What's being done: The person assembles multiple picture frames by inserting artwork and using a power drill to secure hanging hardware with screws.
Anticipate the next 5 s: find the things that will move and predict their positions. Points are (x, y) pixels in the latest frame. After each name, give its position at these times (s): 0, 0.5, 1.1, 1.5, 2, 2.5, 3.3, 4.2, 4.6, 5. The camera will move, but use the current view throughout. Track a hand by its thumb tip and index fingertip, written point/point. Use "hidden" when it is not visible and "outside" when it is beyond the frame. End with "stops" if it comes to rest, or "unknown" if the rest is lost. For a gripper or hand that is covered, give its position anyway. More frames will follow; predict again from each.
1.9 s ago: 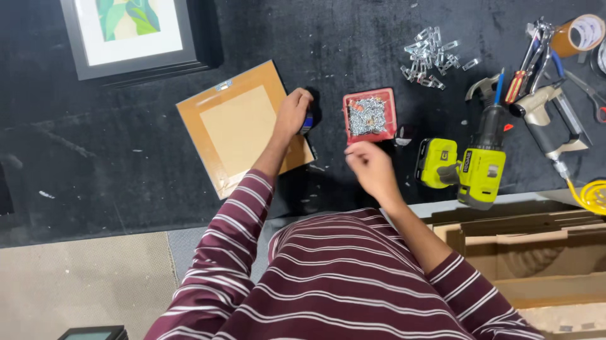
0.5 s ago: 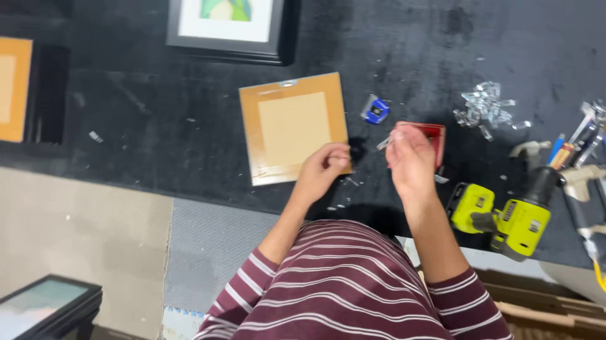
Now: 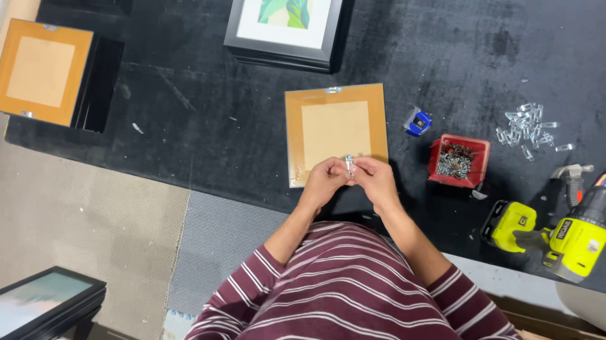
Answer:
lime green cordless drill: (564, 236) (564, 236) (564, 236) (564, 236) (564, 236) (564, 236) (564, 236) (565, 235) (575, 227) (580, 225)
small silver metal hanger: (349, 166) (336, 184) stops
left hand: (352, 176)/(351, 167) (326, 186)/(328, 175) (329, 186)/(330, 176) (330, 187)/(329, 179) (330, 187)/(329, 181) (288, 181)/(276, 163) (292, 173)/(288, 158) (460, 164)/(466, 157) (471, 153)/(474, 153) (471, 152)/(470, 153)
right hand: (349, 167)/(350, 160) (341, 181)/(339, 176) (340, 184)/(339, 179) (342, 183)/(342, 177) (343, 184)/(342, 177) (384, 183)/(397, 169) (422, 228)/(422, 223) (533, 220)/(547, 215) (546, 217)/(563, 211) (547, 217)/(565, 211)

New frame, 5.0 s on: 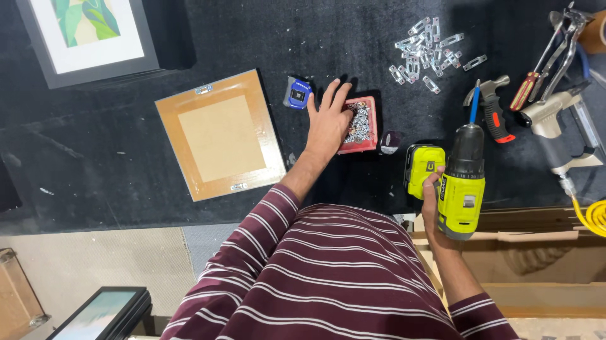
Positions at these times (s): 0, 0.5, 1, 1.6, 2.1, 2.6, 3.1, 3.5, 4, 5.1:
lime green cordless drill: (456, 184) (456, 185) (456, 182) (455, 182) (455, 181) (456, 184) (403, 224) (329, 224) (252, 241) (227, 229)
small silver screw: hidden hidden hidden hidden (326, 137) (277, 163) (231, 187) (196, 206) (134, 220) hidden
left hand: (347, 119)/(347, 120) (346, 121)/(348, 120) (346, 120)/(347, 122) (341, 124)/(342, 124) (325, 137)/(328, 140) (304, 150)/(299, 149) (256, 180)/(255, 172) (199, 210)/(194, 197) (136, 221)/(134, 217) (218, 190)/(236, 191)
right hand: (424, 182)/(437, 173) (426, 181)/(444, 175) (424, 179)/(436, 174) (425, 180)/(435, 174) (423, 180)/(436, 173) (425, 189)/(433, 184) (379, 226)/(378, 219) (308, 236)/(307, 227) (233, 262)/(230, 254) (205, 250)/(222, 234)

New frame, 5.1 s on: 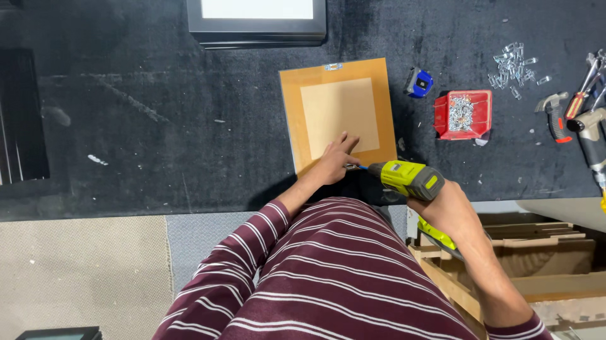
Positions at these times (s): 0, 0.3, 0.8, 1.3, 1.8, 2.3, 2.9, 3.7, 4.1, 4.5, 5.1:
lime green cordless drill: (410, 185) (408, 184) (406, 182) (405, 181) (402, 180) (399, 178) (395, 176) (392, 176) (392, 175) (398, 177) (409, 186)
left hand: (340, 166)/(362, 166) (340, 168)/(362, 167) (341, 168)/(362, 167) (340, 168)/(363, 167) (349, 164)/(363, 160) (349, 164)/(361, 143) (348, 163)/(360, 143) (348, 162)/(360, 143) (347, 163)/(359, 143) (350, 167)/(355, 154) (353, 174)/(347, 165)
right hand: (407, 199)/(416, 186) (403, 198)/(416, 185) (402, 198)/(415, 187) (402, 198)/(416, 186) (395, 192)/(410, 183) (391, 190)/(406, 183) (392, 190)/(405, 185) (392, 190)/(403, 186) (390, 189)/(400, 185) (395, 189)/(400, 175) (406, 199)/(406, 174)

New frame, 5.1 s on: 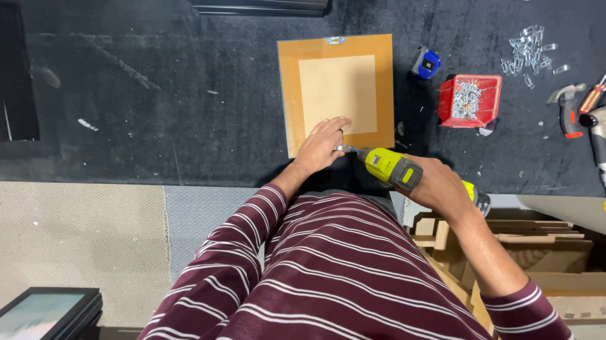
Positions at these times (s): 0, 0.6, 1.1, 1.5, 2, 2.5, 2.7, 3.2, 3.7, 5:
lime green cordless drill: (396, 171) (411, 169) (517, 196) (564, 197) (572, 194) (542, 185) (503, 173) (468, 153) (415, 163) (380, 207)
small silver screw: hidden hidden hidden hidden hidden hidden (455, 135) (394, 142) (327, 137) (291, 134)
left hand: (344, 156)/(338, 146) (345, 157)/(339, 148) (351, 154)/(343, 150) (368, 154)/(353, 152) (414, 120)/(418, 114) (444, 110)/(440, 111) (449, 129)/(454, 132) (394, 141)/(400, 139) (323, 139)/(335, 135) (289, 134)/(300, 137)
right hand: (391, 185)/(394, 158) (403, 190)/(412, 167) (509, 210)/(502, 193) (549, 210)/(545, 196) (557, 208)/(557, 190) (530, 202)/(531, 188) (494, 189)/(488, 180) (458, 170)/(457, 145) (403, 184)/(400, 175) (365, 216)/(366, 230)

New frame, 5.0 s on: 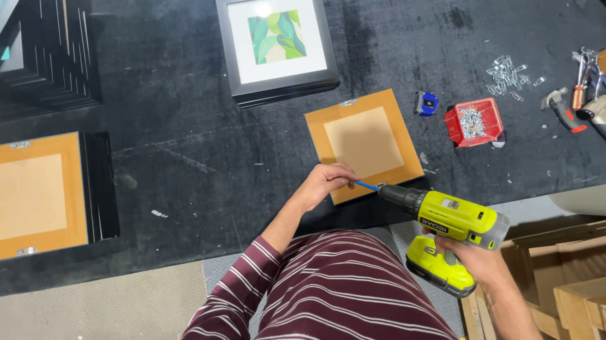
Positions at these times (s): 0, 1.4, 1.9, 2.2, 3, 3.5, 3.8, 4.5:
lime green cordless drill: (447, 225) (429, 197) (421, 190) (420, 188) (416, 189) stops
left hand: (349, 181)/(360, 181) (364, 190)/(377, 192) (367, 189)/(378, 189) (367, 188)/(380, 188) (371, 182)/(379, 181) stops
right hand: (435, 237)/(442, 249) (425, 209)/(433, 203) (419, 203)/(430, 198) (418, 201)/(430, 195) stops

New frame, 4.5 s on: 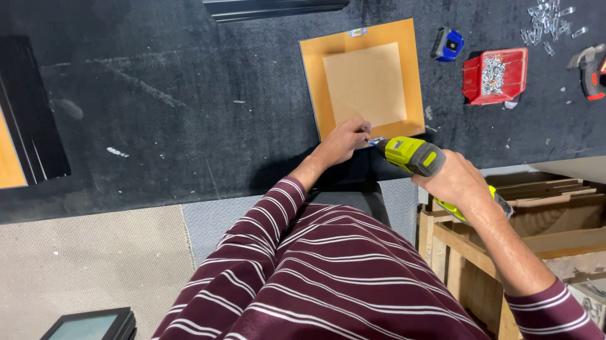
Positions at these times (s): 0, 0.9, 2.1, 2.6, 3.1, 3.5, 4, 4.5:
black picture frame with leaf print and brown paper back: (364, 86) (364, 86) (364, 86) (389, 144) (348, 115) (204, 143) outside outside
lime green cordless drill: (415, 161) (411, 160) outside hidden hidden hidden hidden hidden
left hand: (365, 138)/(369, 140) (366, 137)/(370, 139) (393, 187)/(401, 170) (424, 207)/(413, 187) (291, 179)/(280, 160) (55, 183)/(69, 183) outside outside
right hand: (413, 176)/(426, 166) (416, 179)/(422, 168) (598, 119)/outside unknown

